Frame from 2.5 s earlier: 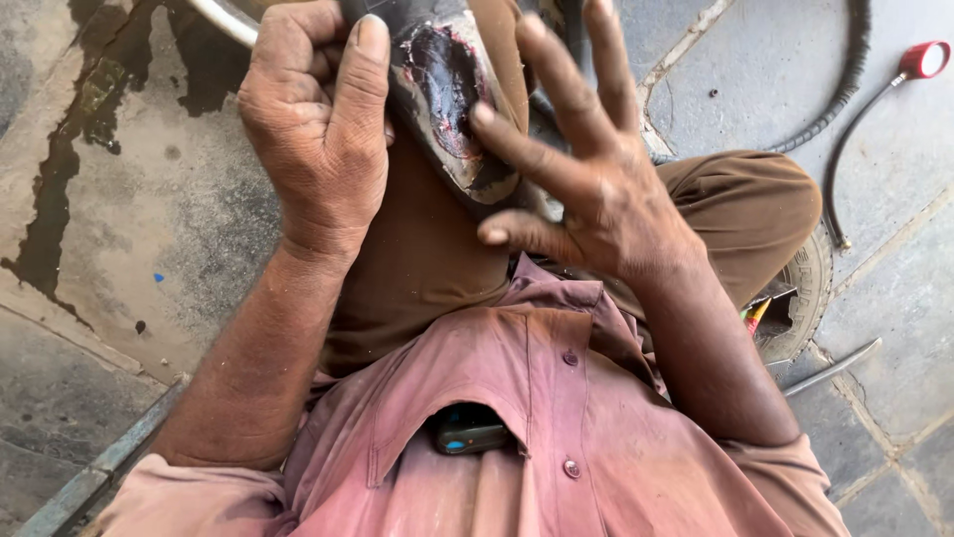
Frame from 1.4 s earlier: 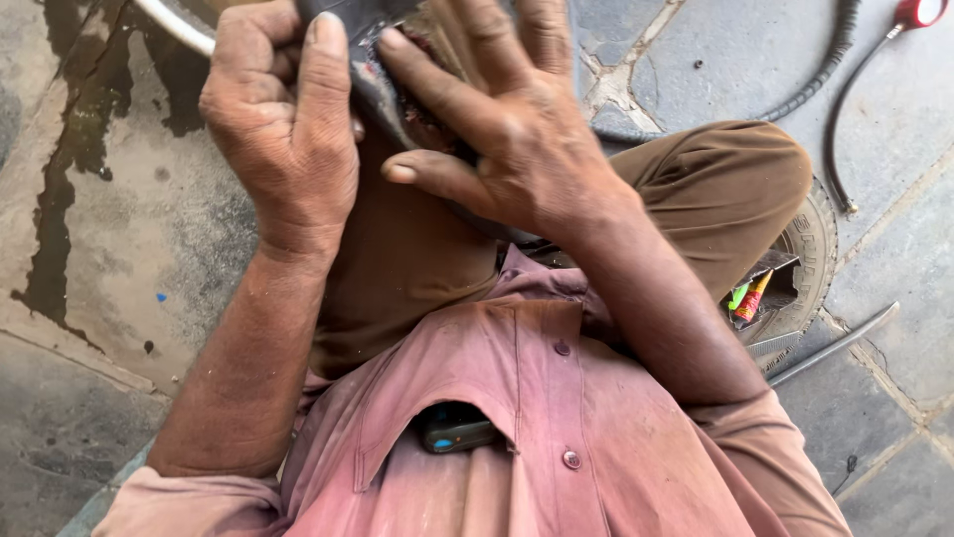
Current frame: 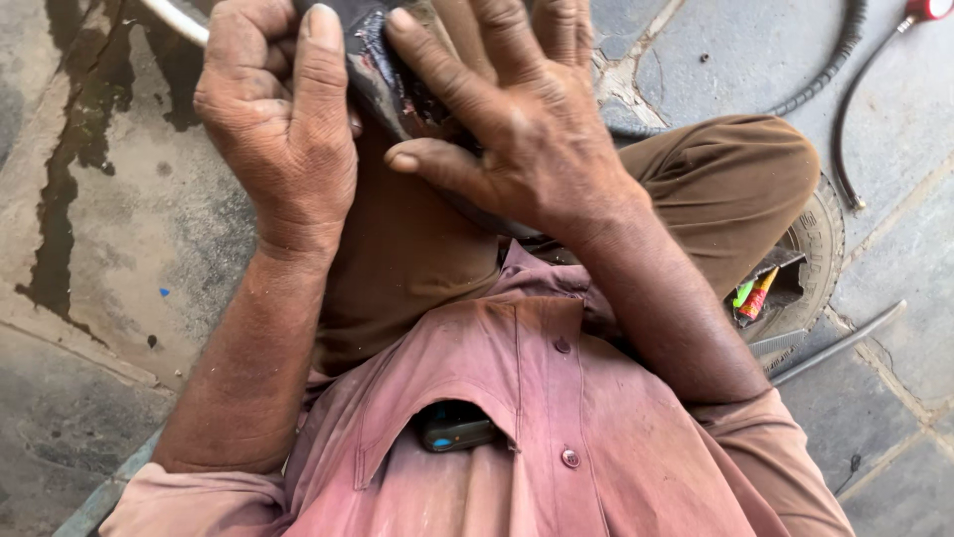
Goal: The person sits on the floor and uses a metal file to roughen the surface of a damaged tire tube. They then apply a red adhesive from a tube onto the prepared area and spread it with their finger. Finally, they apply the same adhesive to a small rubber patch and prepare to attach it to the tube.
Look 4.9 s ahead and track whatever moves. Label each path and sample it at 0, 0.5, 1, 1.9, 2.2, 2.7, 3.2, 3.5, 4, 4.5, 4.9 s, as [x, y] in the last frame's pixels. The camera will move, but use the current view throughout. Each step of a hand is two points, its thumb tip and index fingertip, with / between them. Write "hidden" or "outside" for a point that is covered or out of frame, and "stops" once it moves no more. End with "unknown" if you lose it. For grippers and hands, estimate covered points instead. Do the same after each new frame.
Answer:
grey rubber inner tube: [388, 67] [397, 65] [381, 61] [342, 17] outside [374, 58] [428, 76] [445, 84] [451, 105] [444, 112] [444, 109]
left hand: [320, 13]/[324, 41] [314, 14]/[317, 39] [325, 16]/[324, 35] [316, 29]/[311, 34] [341, 31]/[329, 31] [339, 62]/[332, 63] [387, 127]/[381, 104] [431, 128]/[424, 83] [446, 140]/[460, 93] [429, 149]/[452, 113] [431, 150]/[452, 99]
right hand: [404, 170]/[420, 49] [419, 167]/[450, 36] [398, 186]/[411, 60] [377, 219]/[387, 88] [379, 204]/[393, 70] [403, 214]/[412, 88] [537, 98]/[535, 37] [528, 78]/[515, 27] [532, 76]/[526, 16] [520, 76]/[520, 13] [521, 71]/[523, 5]

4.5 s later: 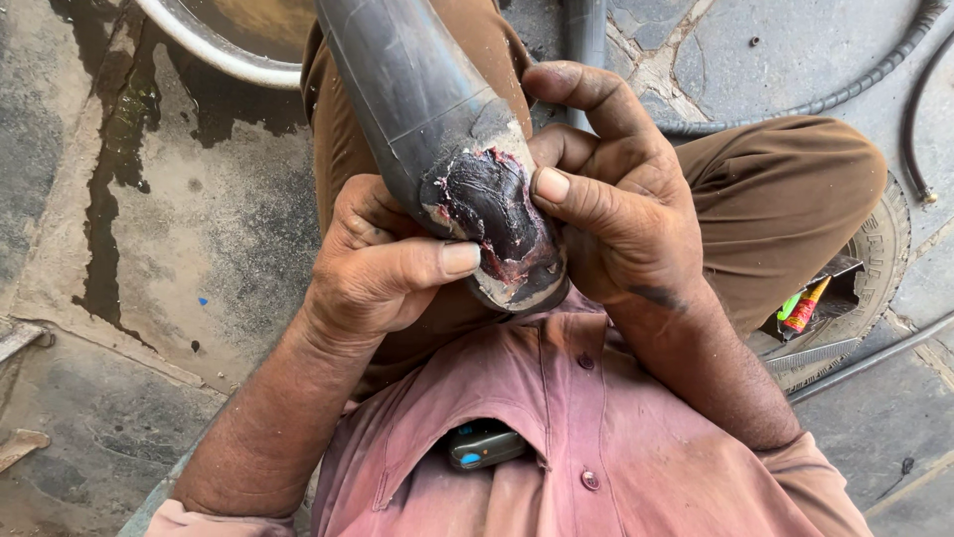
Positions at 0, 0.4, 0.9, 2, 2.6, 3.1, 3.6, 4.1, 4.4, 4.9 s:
grey rubber inner tube: [462, 164] [461, 161] [462, 148] [474, 136] [478, 184] stops
left hand: [456, 257]/[479, 219] [458, 258]/[478, 201] [458, 249]/[464, 172] [463, 237]/[476, 170] [394, 185]/[390, 152] [686, 308]/[708, 281] [639, 269]/[642, 242] [640, 263]/[637, 237] [640, 260]/[638, 234] [721, 276]/[718, 259]
right hand: [554, 179]/[549, 89] [555, 175]/[553, 79] [583, 182]/[591, 88] [640, 236]/[621, 228] [774, 220]/[768, 231] [813, 274]/[827, 265] [749, 295]/[764, 278] [742, 281]/[749, 281] [759, 285]/[762, 286] [806, 286]/[808, 287]

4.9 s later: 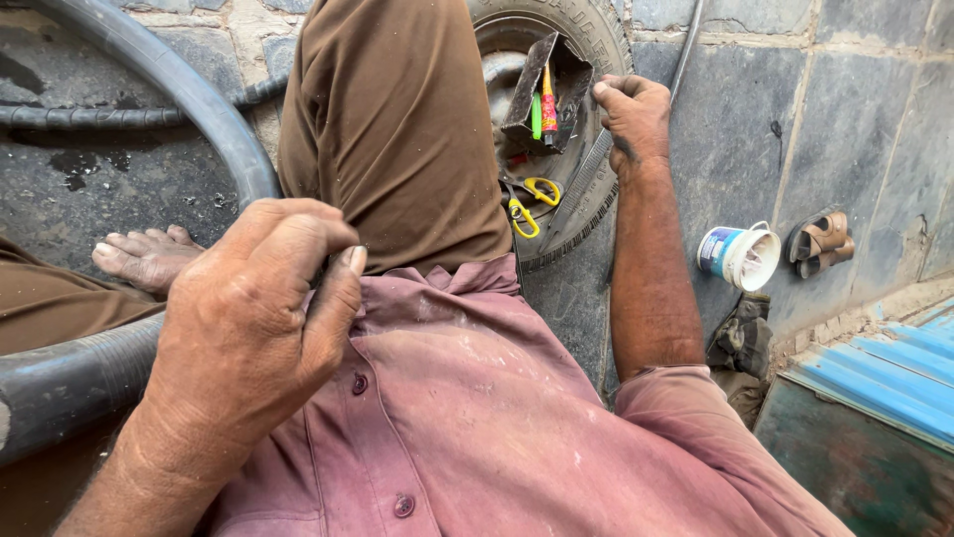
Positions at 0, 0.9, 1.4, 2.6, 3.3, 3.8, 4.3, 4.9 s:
dark rubber patch strip: hidden [589, 60] [575, 78] [255, 177] [217, 150] [264, 87] [159, 66] [119, 126]
left hand: [356, 256]/[338, 243] [346, 237]/[326, 242] [380, 190]/[359, 186] [267, 259]/[283, 280] [274, 286]/[253, 318] [326, 300]/[299, 330] [184, 238]/[231, 236] [179, 265]/[227, 263]
right hand: [585, 72]/[589, 70] [584, 60]/[588, 55] [566, 69]/[576, 58] [246, 56]/[222, 54] outside outside outside outside

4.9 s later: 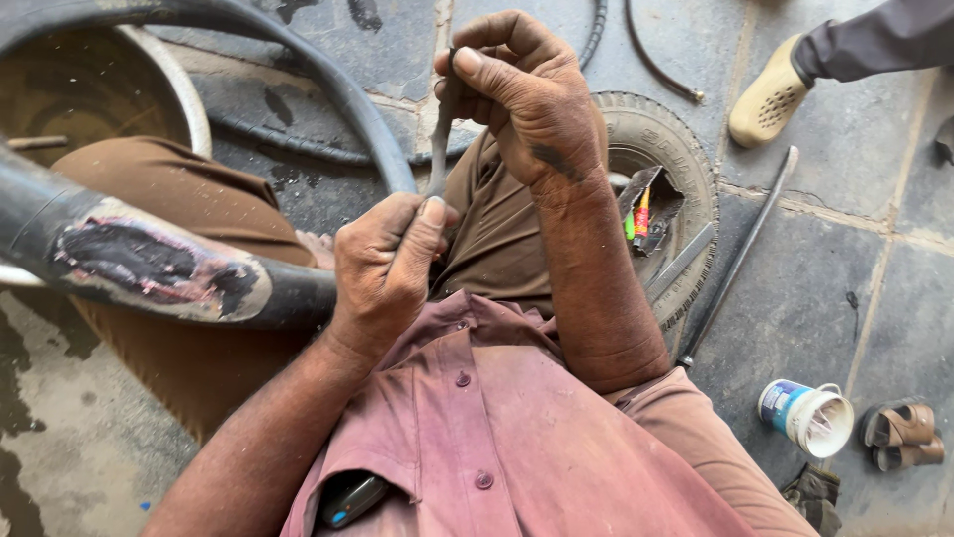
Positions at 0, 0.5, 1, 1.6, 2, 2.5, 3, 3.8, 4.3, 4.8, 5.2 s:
dark rubber patch strip: [443, 127] [438, 160] [468, 153] [459, 172] [455, 159] [504, 155] [536, 138] [541, 241] [606, 241] [529, 255] [555, 222]
red and yellow adhesive tube: [642, 213] [642, 213] [642, 213] [642, 213] [642, 213] [642, 213] [642, 213] [642, 213] [642, 213] [646, 232] [689, 183]
left hand: [437, 206]/[452, 219] [460, 255]/[440, 281] [427, 257]/[433, 262] [435, 194]/[425, 158] [451, 206]/[465, 208] [487, 253]/[471, 288] [499, 299]/[465, 320] [527, 259]/[520, 232] [604, 258]/[598, 238] [505, 241]/[503, 217] [523, 219]/[528, 214]

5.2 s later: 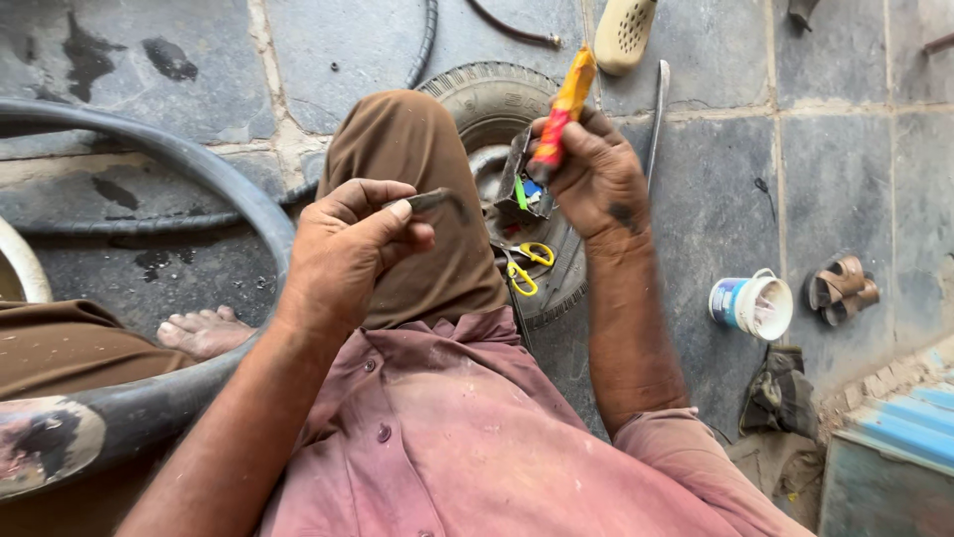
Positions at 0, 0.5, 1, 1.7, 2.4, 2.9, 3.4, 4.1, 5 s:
red and yellow adhesive tube: [562, 113] [479, 125] [528, 101] [480, 136] [464, 143] [461, 143] [472, 147] [457, 144] [467, 151]
left hand: [399, 208]/[406, 200] [385, 202]/[387, 185] [395, 210]/[403, 190] [406, 206]/[399, 186] [410, 198]/[402, 196] [403, 196]/[392, 187] [385, 186]/[390, 186] [385, 180]/[394, 181] [376, 179]/[387, 181]
right hand: [572, 130]/[559, 108] [490, 128]/[484, 106] [539, 108]/[538, 87] [499, 139]/[496, 117] [479, 148]/[472, 129] [474, 149]/[467, 130] [484, 150]/[484, 130] [468, 150]/[476, 125] [473, 157]/[483, 134]

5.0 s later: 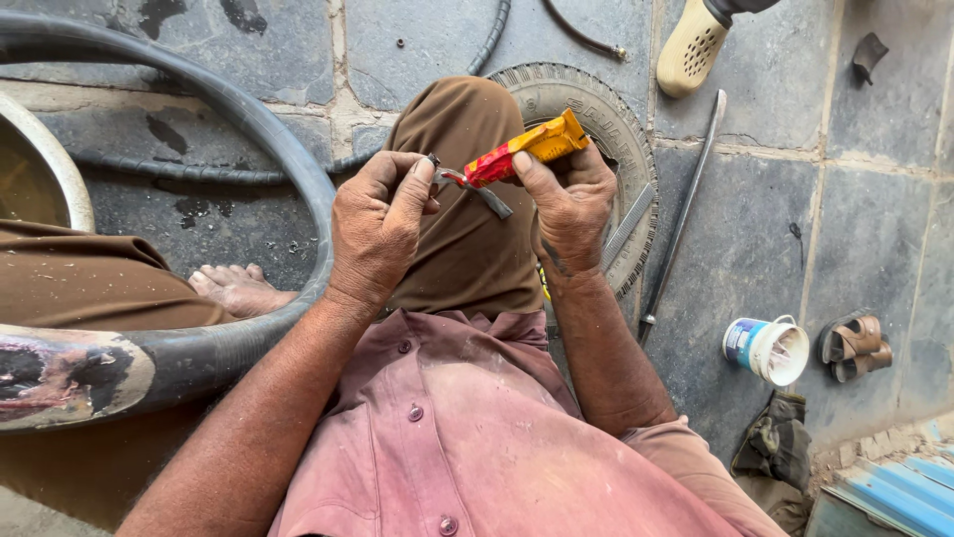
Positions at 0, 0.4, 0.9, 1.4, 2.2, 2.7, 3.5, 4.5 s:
dark rubber patch strip: [477, 189] [474, 187] [471, 184] [461, 184] hidden hidden [406, 119] [351, 227]
red and yellow adhesive tube: [525, 149] [534, 153] [543, 162] [535, 186] [532, 125] [511, 121] [594, 153] hidden
left hand: [426, 164]/[434, 168] [423, 162]/[432, 168] [420, 160]/[428, 166] [413, 162]/[423, 165] [456, 191]/[446, 174] [462, 187]/[443, 159] [388, 152]/[371, 121] [385, 230]/[346, 153]
right hand: [524, 157]/[538, 134] [530, 161]/[539, 143] [539, 168]/[547, 153] [532, 189]/[542, 171] [552, 132]/[547, 104] [540, 126]/[533, 98] [595, 145]/[596, 136] [399, 179]/[382, 135]

